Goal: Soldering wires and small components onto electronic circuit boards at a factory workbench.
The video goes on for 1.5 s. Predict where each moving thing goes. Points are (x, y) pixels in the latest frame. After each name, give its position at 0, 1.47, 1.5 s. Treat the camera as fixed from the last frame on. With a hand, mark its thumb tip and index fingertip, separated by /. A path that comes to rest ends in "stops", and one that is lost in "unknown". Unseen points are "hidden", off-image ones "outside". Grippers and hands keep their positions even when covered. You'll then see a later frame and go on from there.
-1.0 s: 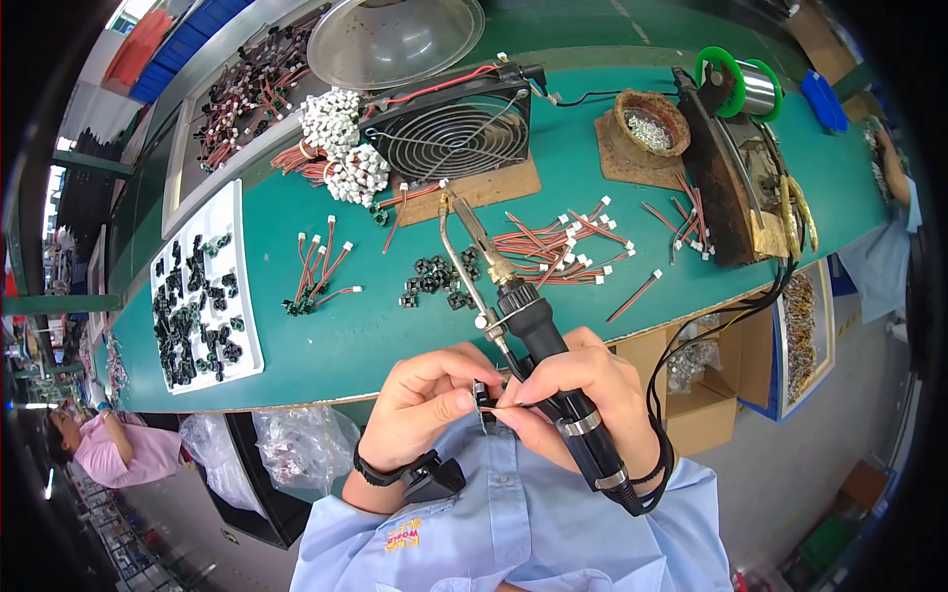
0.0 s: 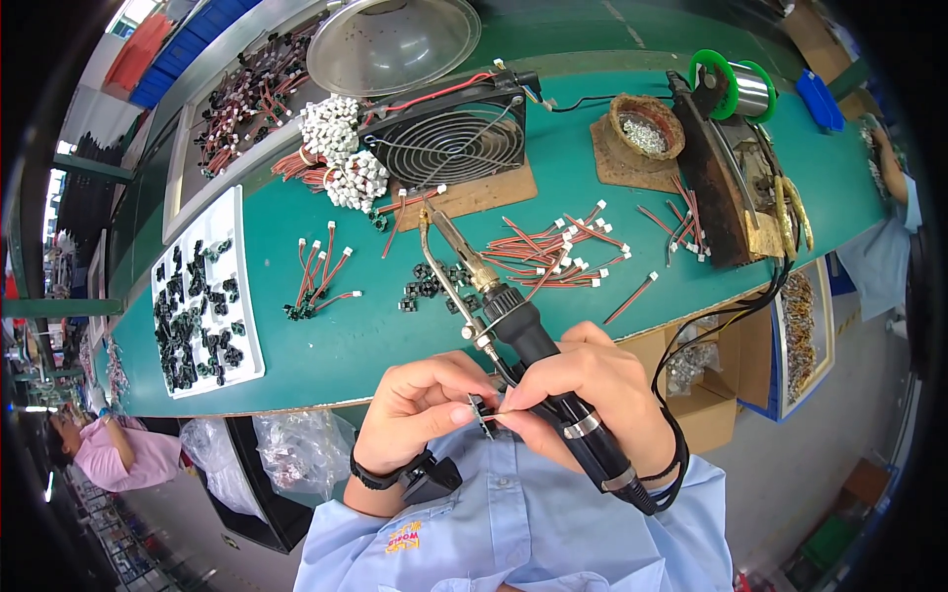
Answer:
black soldering iron with solder feed tube: (542, 360) (563, 425) (563, 425)
small green circuit board with black component: (478, 410) (443, 336) (444, 336)
red and black wire with white connector: (501, 416) (483, 299) (484, 300)
left hand: (462, 415)/(477, 392) (443, 340)/(433, 339) (443, 340)/(433, 339)
right hand: (515, 414)/(517, 396) (549, 452)/(552, 415) (549, 452)/(552, 414)

